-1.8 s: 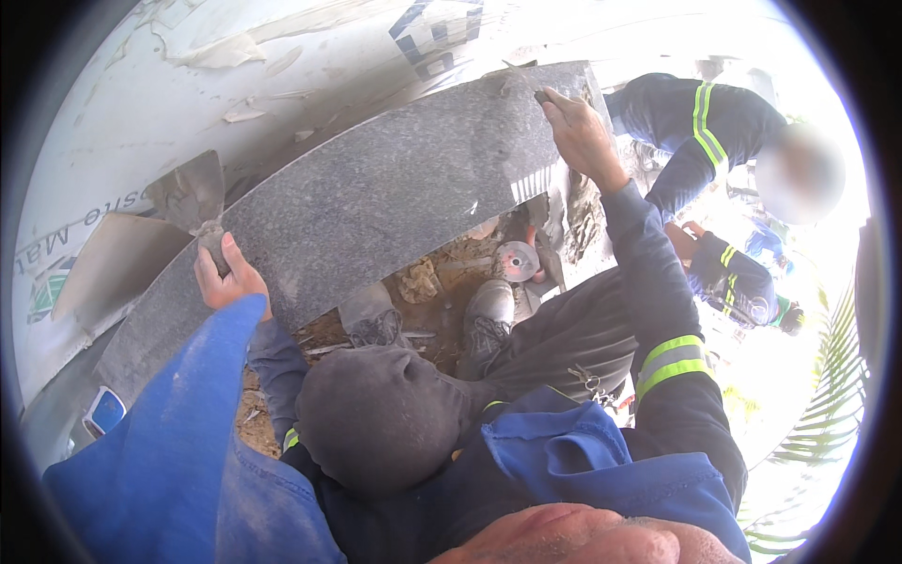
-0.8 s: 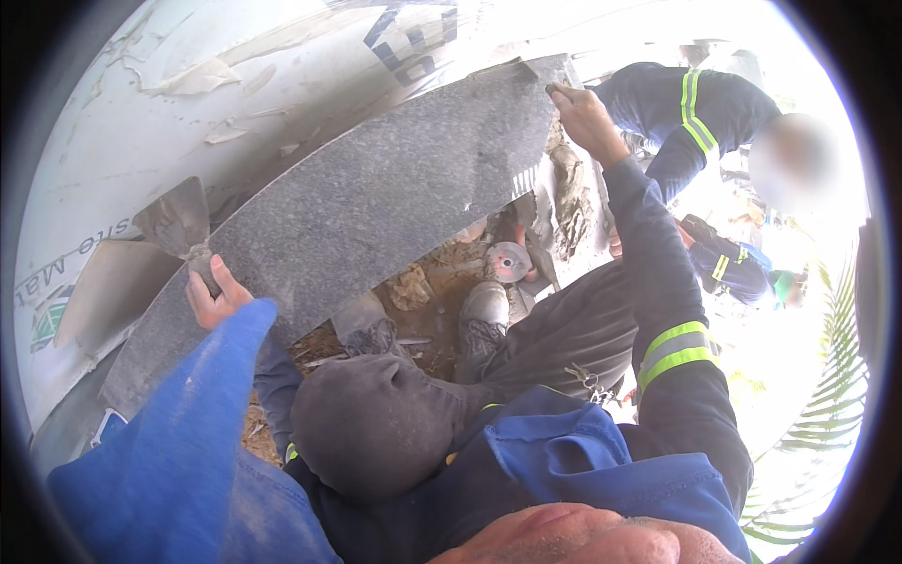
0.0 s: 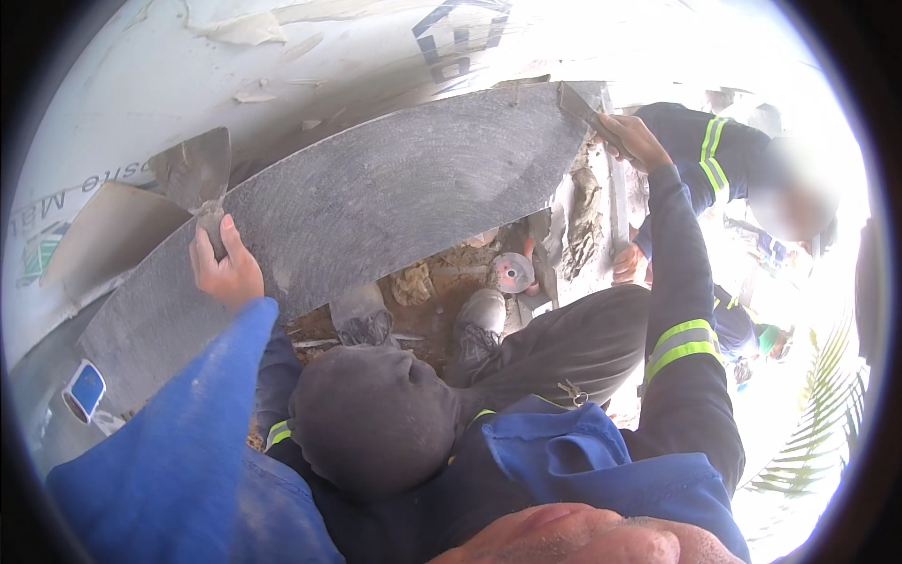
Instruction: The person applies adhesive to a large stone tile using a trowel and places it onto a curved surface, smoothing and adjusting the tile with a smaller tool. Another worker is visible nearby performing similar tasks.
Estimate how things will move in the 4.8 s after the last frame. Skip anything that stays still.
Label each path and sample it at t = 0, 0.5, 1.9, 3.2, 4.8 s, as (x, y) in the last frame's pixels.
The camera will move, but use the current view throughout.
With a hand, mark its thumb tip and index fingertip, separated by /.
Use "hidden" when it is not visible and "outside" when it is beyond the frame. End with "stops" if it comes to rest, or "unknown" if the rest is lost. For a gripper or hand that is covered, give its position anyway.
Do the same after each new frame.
narrow metal putty knife: (591, 117) (496, 127) (606, 111) (612, 119) (623, 107)
right hand: (601, 115)/(592, 128) (510, 124)/(515, 140) (603, 122)/(599, 111) (612, 132)/(607, 120) (622, 115)/(623, 104)

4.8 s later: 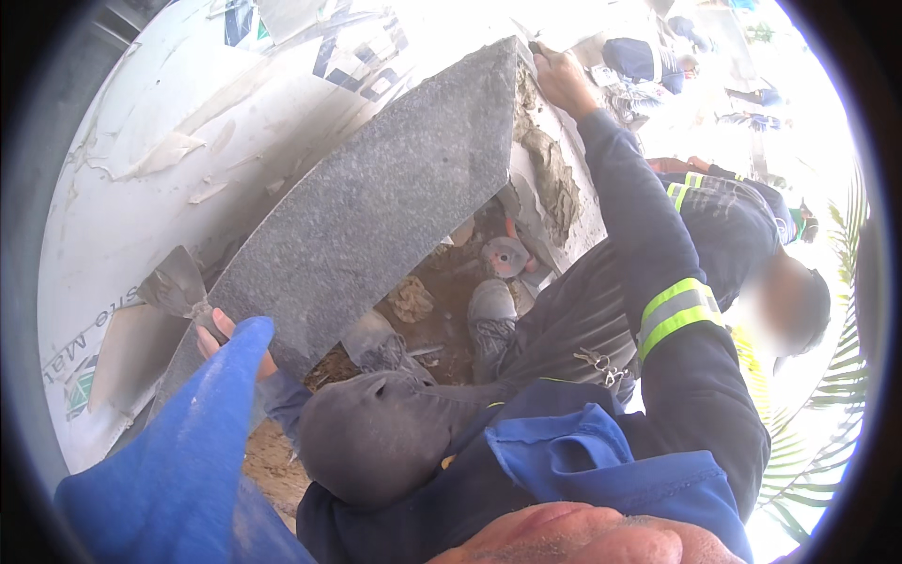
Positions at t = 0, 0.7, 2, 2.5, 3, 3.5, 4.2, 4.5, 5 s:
narrow metal putty knife: (534, 48) (522, 75) (328, 77) (343, 113) (412, 68) (446, 46) (497, 21) (509, 18) outside
right hand: (536, 55)/(534, 44) (536, 89)/(533, 76) (361, 62)/(339, 58) (358, 77)/(343, 90) (431, 46)/(420, 51) (462, 22)/(455, 29) (501, 9)/(500, 9) (512, 4)/(514, 4) outside

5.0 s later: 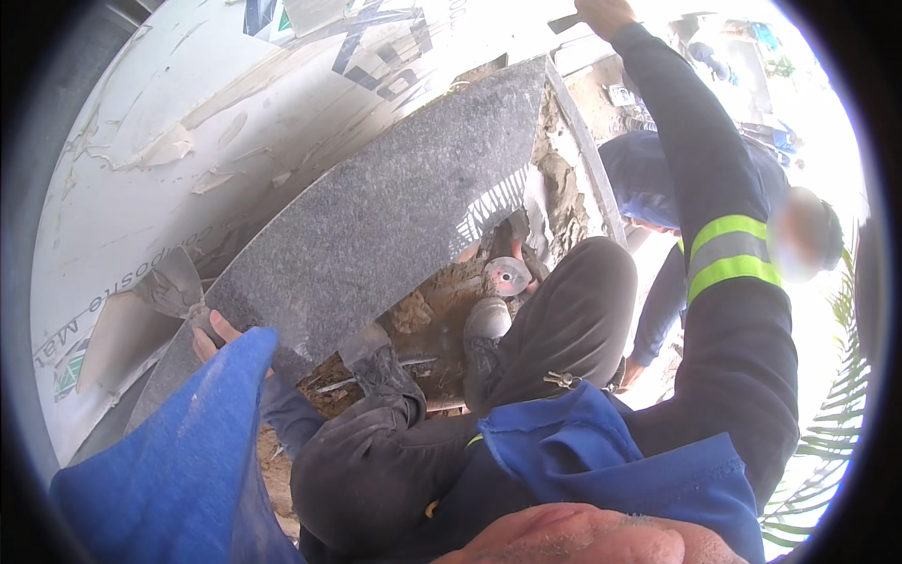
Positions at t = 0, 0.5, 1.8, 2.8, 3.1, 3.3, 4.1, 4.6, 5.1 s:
wide metal putty knife: (187, 305) (184, 299) (644, 50) outside outside outside (628, 6) (640, 18) (635, 14)
narrow metal putty knife: (572, 20) (610, 57) (738, 102) (564, 79) (555, 64) (543, 67) (523, 94) (486, 108) (460, 132)
left hand: (220, 301)/(202, 303) (217, 295)/(202, 297) (631, 113)/(576, 124) (640, 52)/(567, 25) (641, 71)/(555, 36) (628, 72)/(532, 51) (646, 87)/(560, 49) (665, 100)/(573, 62) (656, 95)/(566, 65)
right hand: (589, 20)/(592, 16) (612, 73)/(624, 71) (731, 160)/(714, 112) (572, 93)/(567, 87) (553, 77)/(550, 68) (540, 82)/(537, 72) (526, 113)/(516, 98) (500, 131)/(486, 109) (485, 155)/(467, 137)

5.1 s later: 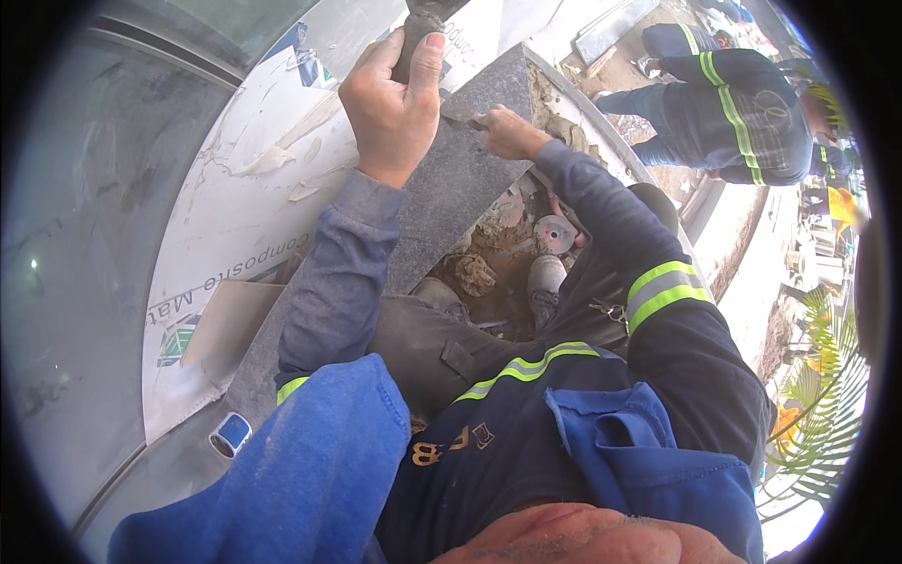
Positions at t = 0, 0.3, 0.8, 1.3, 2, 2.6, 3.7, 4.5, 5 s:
wide metal putty knife: (427, 16) (413, 25) (403, 51) (317, 98) (304, 236) (235, 311) (247, 304) stops
narrow metal putty knife: (468, 120) (472, 103) (443, 145) (497, 97) (363, 143) (408, 140) (424, 146) (399, 180) (379, 194)
left hand: (444, 41)/(428, 51) (428, 38)/(412, 36) (425, 32)/(414, 29) (316, 129)/(292, 125) (316, 276)/(281, 260) (264, 320)/(244, 328) (263, 304)/(254, 316) stops
right hand: (489, 130)/(476, 123) (484, 116)/(476, 109) (454, 159)/(444, 152) (527, 106)/(508, 98) (419, 129)/(380, 123) (438, 130)/(418, 129) (437, 147)/(434, 140) (411, 184)/(403, 175) (392, 203)/(384, 190)

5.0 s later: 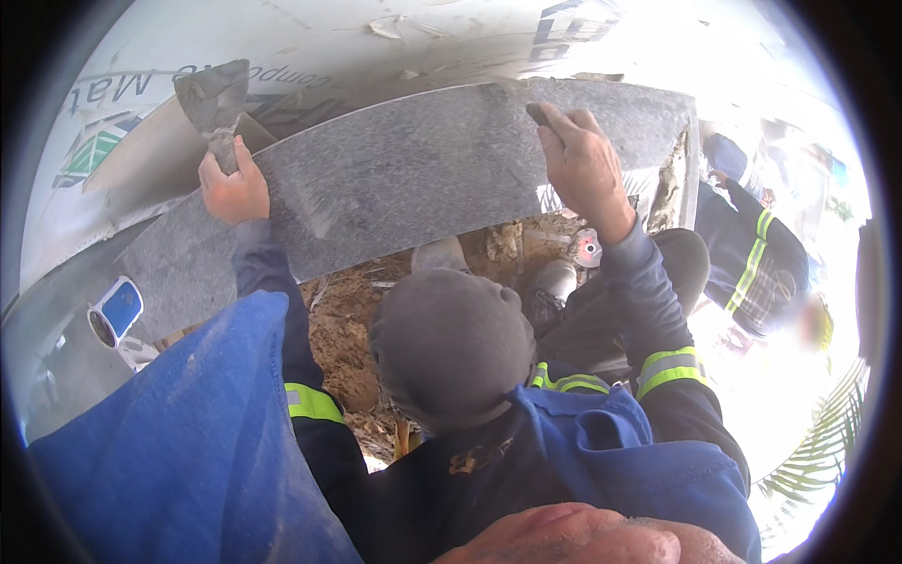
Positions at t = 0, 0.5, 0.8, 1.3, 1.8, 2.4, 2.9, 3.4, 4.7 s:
narrow metal putty knife: (531, 109) (494, 108) (471, 123) (424, 119) (421, 134) (579, 115) (528, 108) (469, 128) (543, 105)
right hand: (543, 132)/(537, 109) (506, 144)/(504, 114) (490, 162)/(489, 122) (442, 171)/(440, 131) (440, 183)/(432, 145) (574, 142)/(575, 113) (517, 130)/(529, 122) (481, 153)/(488, 137) (541, 143)/(548, 113)

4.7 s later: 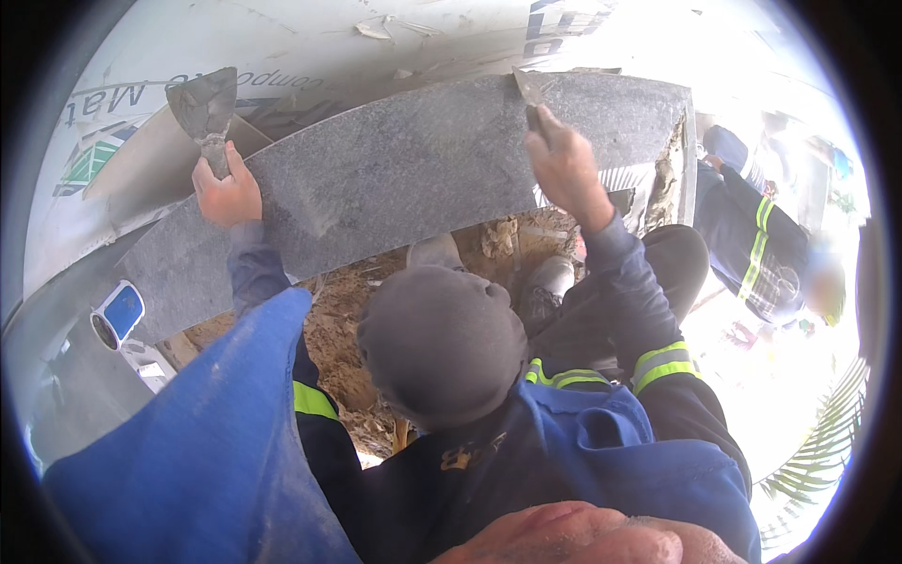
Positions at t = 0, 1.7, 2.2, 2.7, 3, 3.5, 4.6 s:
narrow metal putty knife: (533, 103) (380, 139) (364, 151) (348, 189) (384, 45) (371, 79) (511, 53)
right hand: (530, 142)/(539, 111) (419, 175)/(409, 134) (386, 202)/(370, 164) (388, 215)/(358, 188) (422, 51)/(403, 40) (385, 62)/(369, 65) (520, 49)/(510, 53)

